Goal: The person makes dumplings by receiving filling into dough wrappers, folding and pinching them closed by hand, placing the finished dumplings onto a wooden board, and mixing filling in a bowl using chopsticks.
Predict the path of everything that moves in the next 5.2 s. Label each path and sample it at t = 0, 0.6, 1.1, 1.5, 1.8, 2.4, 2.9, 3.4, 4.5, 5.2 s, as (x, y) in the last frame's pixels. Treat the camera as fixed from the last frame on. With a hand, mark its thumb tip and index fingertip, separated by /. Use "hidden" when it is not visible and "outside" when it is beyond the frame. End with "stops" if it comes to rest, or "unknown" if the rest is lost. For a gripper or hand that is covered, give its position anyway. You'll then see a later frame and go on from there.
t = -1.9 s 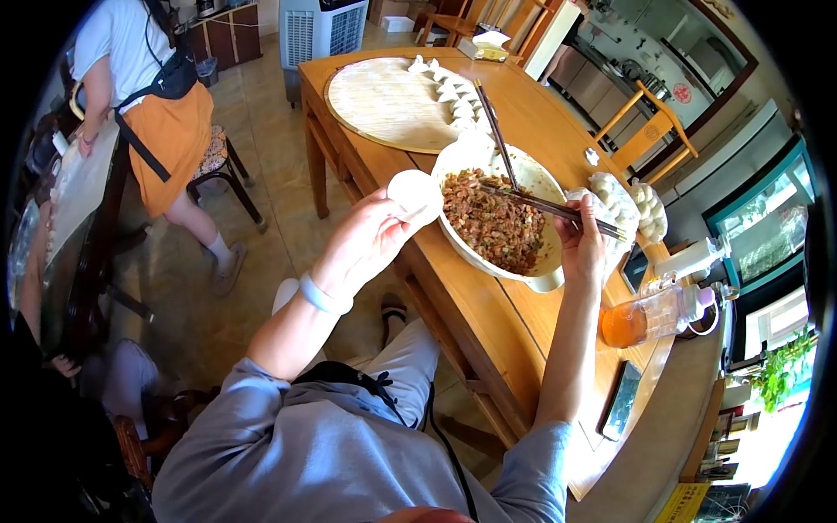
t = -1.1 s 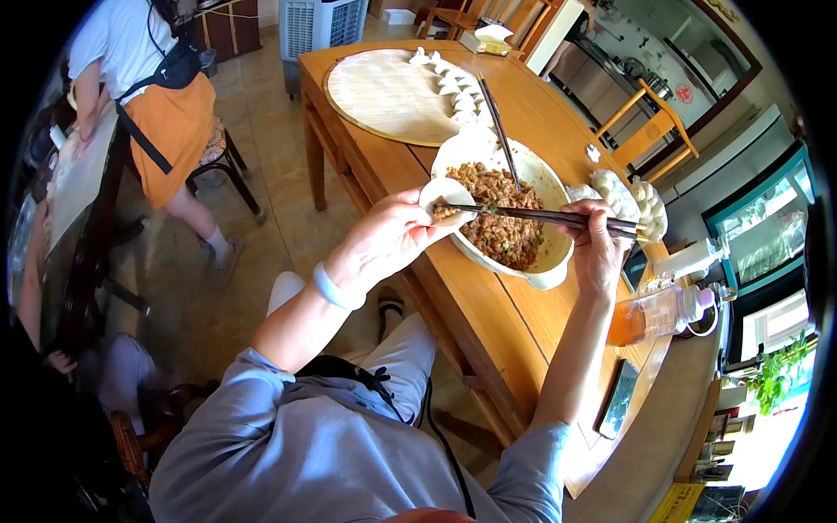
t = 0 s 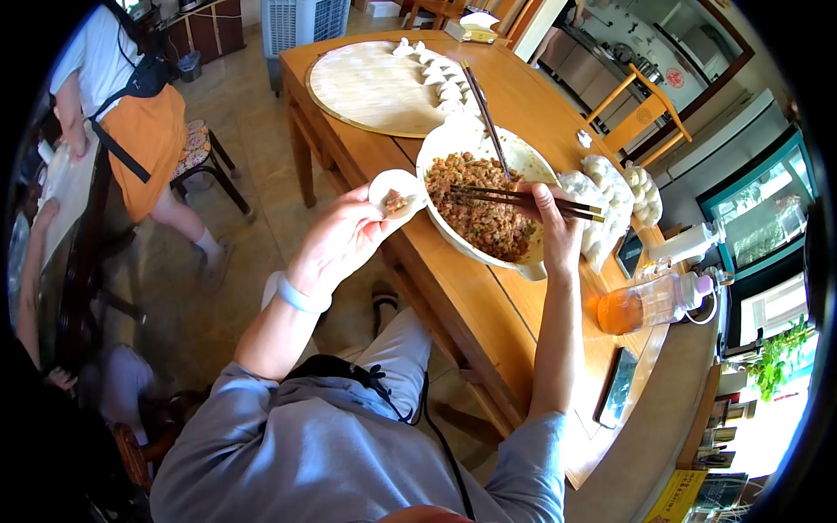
round white dumpling wrapper: (396, 195) (405, 193) (404, 193) (407, 195) (409, 195) (435, 192) (460, 183) (462, 194) (457, 202) (450, 202)
pair of dark chopsticks: (526, 200) (558, 198) (539, 201) (541, 201) (547, 201) (570, 194) (578, 193) (553, 203) (555, 203) (561, 212)
left hand: (381, 214)/(404, 185) (390, 212)/(410, 184) (388, 213)/(411, 183) (392, 214)/(414, 183) (394, 215)/(415, 183) (422, 198)/(439, 179) (446, 191)/(454, 172) (447, 206)/(468, 177) (440, 218)/(471, 191) (431, 219)/(463, 192)
right hand: (541, 184)/(527, 187) (585, 186)/(571, 182) (574, 186)/(559, 188) (577, 187)/(562, 189) (588, 187)/(572, 189) (618, 198)/(601, 198) (621, 199)/(612, 195) (615, 190)/(594, 184) (624, 191)/(603, 191) (633, 195)/(610, 194)

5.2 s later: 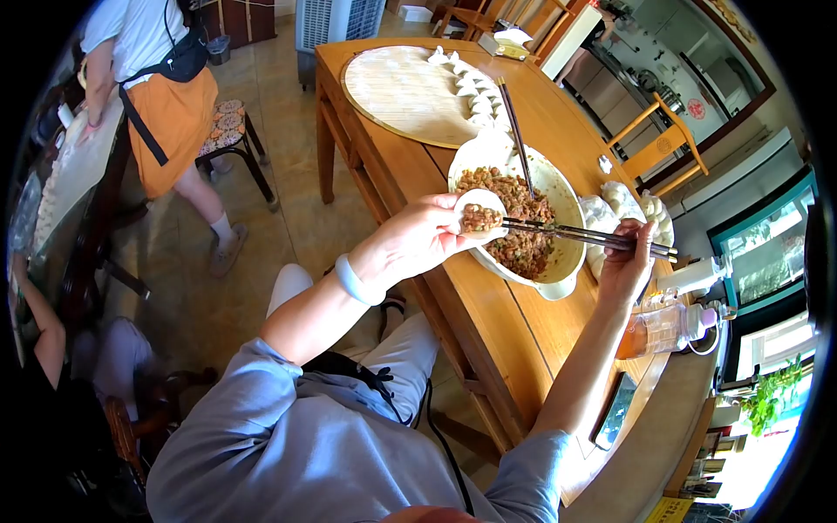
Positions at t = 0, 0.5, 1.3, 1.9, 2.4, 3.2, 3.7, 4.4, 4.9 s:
round white dumpling wrapper: (481, 216) (481, 217) (481, 220) (480, 222) (425, 231) (384, 280) (365, 294) (359, 282) (352, 284)
pair of dark chopsticks: (582, 235) (576, 229) (560, 237) (568, 232) (597, 260) (575, 292) stops
left hand: (462, 230)/(494, 207) (463, 231)/(496, 207) (466, 232)/(497, 209) (461, 233)/(496, 210) (406, 245)/(435, 219) (372, 258)/(405, 261) (358, 274)/(385, 273) (349, 275)/(377, 260) (338, 265)/(372, 259)
right hand: (652, 225)/(630, 223) (646, 222)/(624, 219) (632, 218)/(609, 219) (637, 217)/(615, 216) (625, 238)/(608, 247) (401, 321)/(397, 303) (386, 289)/(384, 279) (378, 284)/(377, 277) (375, 280)/(371, 274)

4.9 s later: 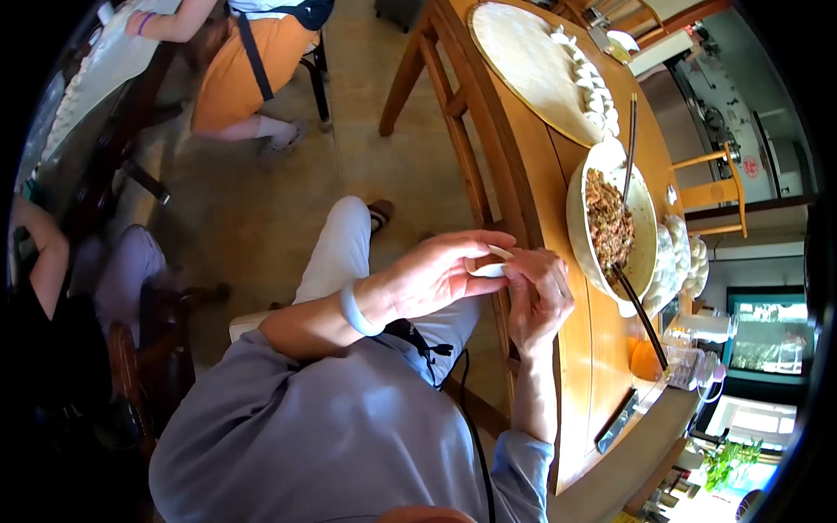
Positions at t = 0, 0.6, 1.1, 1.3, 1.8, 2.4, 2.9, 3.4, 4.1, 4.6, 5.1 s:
round white dumpling wrapper: (492, 263) (486, 266) (491, 272) (486, 276) (492, 282) (497, 286) (502, 283) (508, 289) (517, 281) (525, 261) (525, 265)
left hand: (485, 240)/(516, 242) (477, 235)/(513, 245) (480, 237)/(515, 253) (482, 241)/(516, 258) (482, 241)/(516, 261) (491, 249)/(523, 266) (522, 300)/(525, 229) (528, 301)/(540, 244) (525, 284)/(539, 231) (505, 252)/(530, 244) (511, 261)/(536, 249)
right hand: (516, 265)/(519, 260) (498, 273)/(506, 257) (501, 278)/(506, 265) (492, 281)/(497, 268) (507, 291)/(516, 279) (501, 292)/(507, 275) (517, 285)/(512, 271) (522, 286)/(518, 279) (522, 286)/(521, 272) (529, 272)/(556, 257) (529, 283)/(548, 269)

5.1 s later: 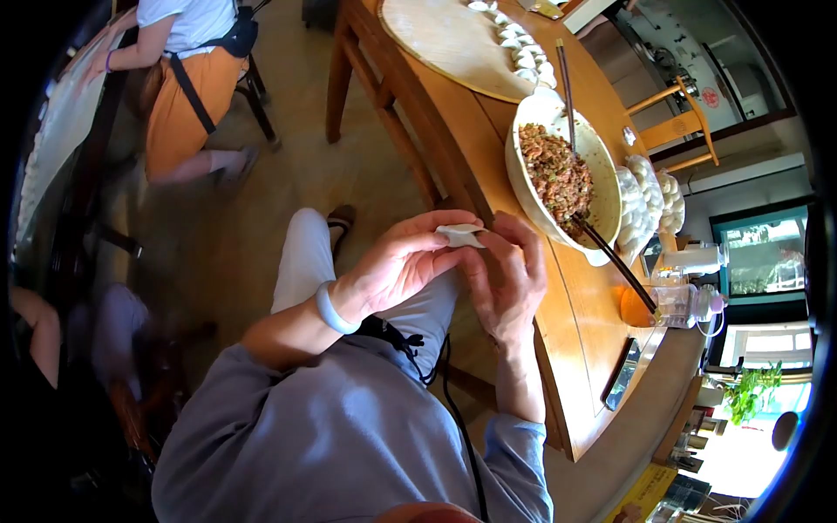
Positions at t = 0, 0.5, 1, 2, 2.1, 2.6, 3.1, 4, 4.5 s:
round white dumpling wrapper: (460, 235) (478, 233) (487, 271) (471, 254) (472, 252) (471, 251) (452, 243) (437, 244) (424, 224)
left hand: (444, 234)/(471, 216) (461, 231)/(488, 217) (465, 253)/(498, 248) (461, 226)/(495, 238) (462, 226)/(496, 240) (450, 216)/(488, 231) (438, 241)/(442, 212) (427, 234)/(440, 206) (380, 186)/(435, 203)
right hand: (471, 252)/(485, 234) (526, 268)/(549, 246) (467, 267)/(498, 199) (475, 250)/(485, 202) (468, 252)/(488, 197) (476, 261)/(490, 215) (459, 246)/(456, 232) (428, 245)/(428, 227) (424, 227)/(432, 203)

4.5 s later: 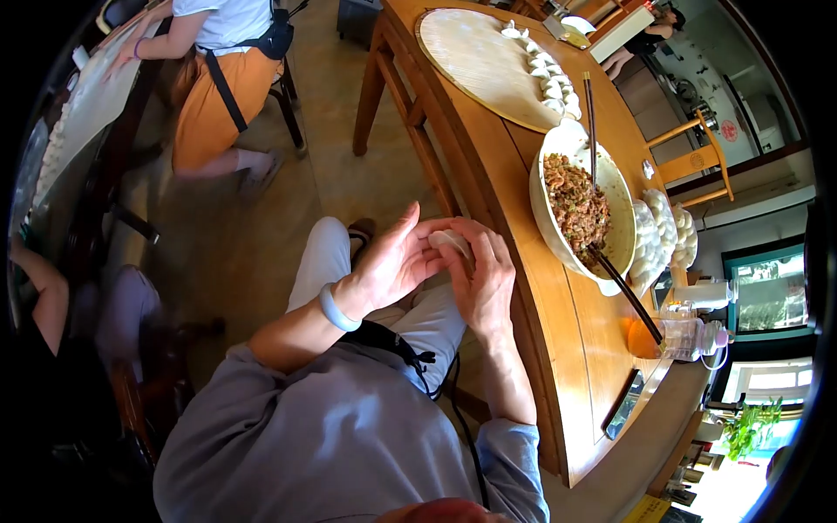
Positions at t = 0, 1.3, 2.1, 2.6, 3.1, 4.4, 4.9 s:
round white dumpling wrapper: (450, 243) (457, 269) (476, 263) (471, 264) (494, 243) (486, 246) (487, 249)
left hand: (411, 203)/(461, 224) (448, 224)/(476, 270) (456, 264)/(461, 240) (473, 261)/(478, 229) (490, 230)/(495, 207) (482, 230)/(507, 231) (484, 234)/(507, 234)
right hand: (450, 245)/(460, 224) (460, 259)/(467, 222) (482, 268)/(478, 255) (470, 269)/(463, 250) (491, 241)/(477, 228) (508, 252)/(511, 241) (508, 250)/(510, 240)

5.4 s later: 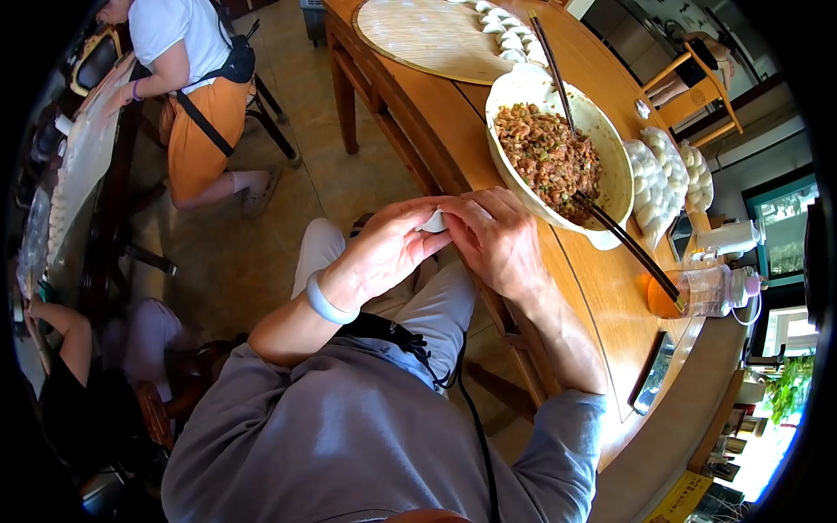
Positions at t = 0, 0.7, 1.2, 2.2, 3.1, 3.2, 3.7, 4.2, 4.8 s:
round white dumpling wrapper: (434, 221) (441, 214) (437, 220) (429, 236) (432, 233) (432, 233) (434, 232) (433, 235) (429, 239)
left hand: (428, 204)/(455, 200) (416, 185)/(455, 191) (400, 180)/(457, 195) (419, 183)/(476, 206) (421, 187)/(482, 203) (420, 188)/(481, 209) (412, 180)/(474, 197) (416, 181)/(478, 197) (418, 182)/(481, 201)
right hand: (457, 218)/(451, 203) (452, 220)/(451, 193) (434, 228)/(433, 207) (443, 240)/(433, 225) (441, 247)/(433, 230) (443, 247)/(434, 228) (447, 234)/(439, 220) (451, 231)/(445, 224) (450, 249)/(435, 236)

